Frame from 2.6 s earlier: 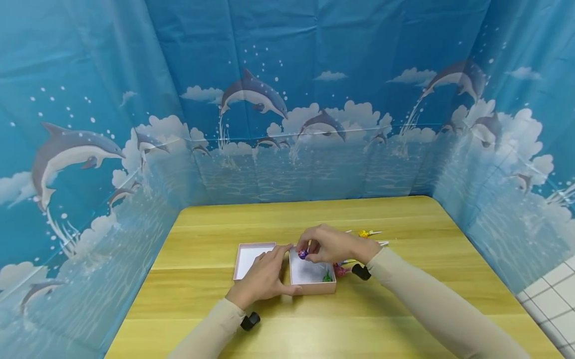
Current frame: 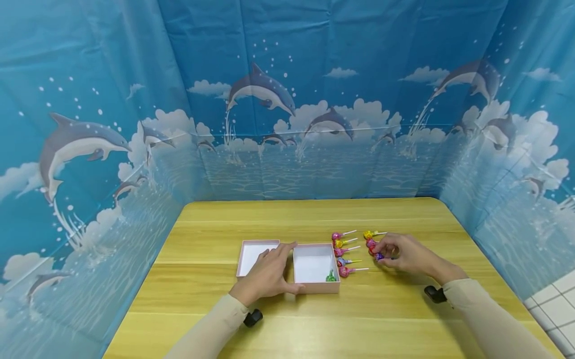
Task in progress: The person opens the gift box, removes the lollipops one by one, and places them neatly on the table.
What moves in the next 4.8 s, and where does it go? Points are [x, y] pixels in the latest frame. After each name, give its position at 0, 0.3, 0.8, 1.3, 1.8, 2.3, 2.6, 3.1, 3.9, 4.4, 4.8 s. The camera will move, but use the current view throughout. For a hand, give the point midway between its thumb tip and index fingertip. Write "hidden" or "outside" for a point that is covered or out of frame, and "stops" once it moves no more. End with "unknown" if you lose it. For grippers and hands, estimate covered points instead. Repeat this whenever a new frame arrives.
green lollipop: [331, 277] [331, 277] [331, 277] [331, 277] [331, 277] [331, 277] [331, 277] hidden hidden [322, 271] [319, 265]
right hand: [385, 258] [384, 260] [382, 260] [382, 258] [374, 253] [347, 252] [335, 259] [333, 275] [331, 279] [326, 273] [324, 268]

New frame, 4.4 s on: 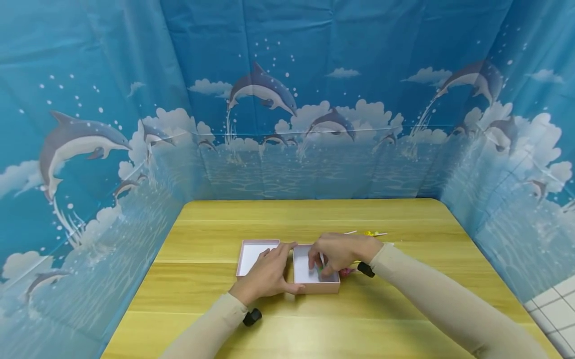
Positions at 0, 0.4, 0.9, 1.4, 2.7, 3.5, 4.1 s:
green lollipop: [322, 271] [319, 265] [319, 260] [324, 256] [346, 254] [363, 257] [375, 260]
right hand: [326, 274] [324, 269] [325, 264] [328, 261] [352, 258] [367, 260] [381, 263]

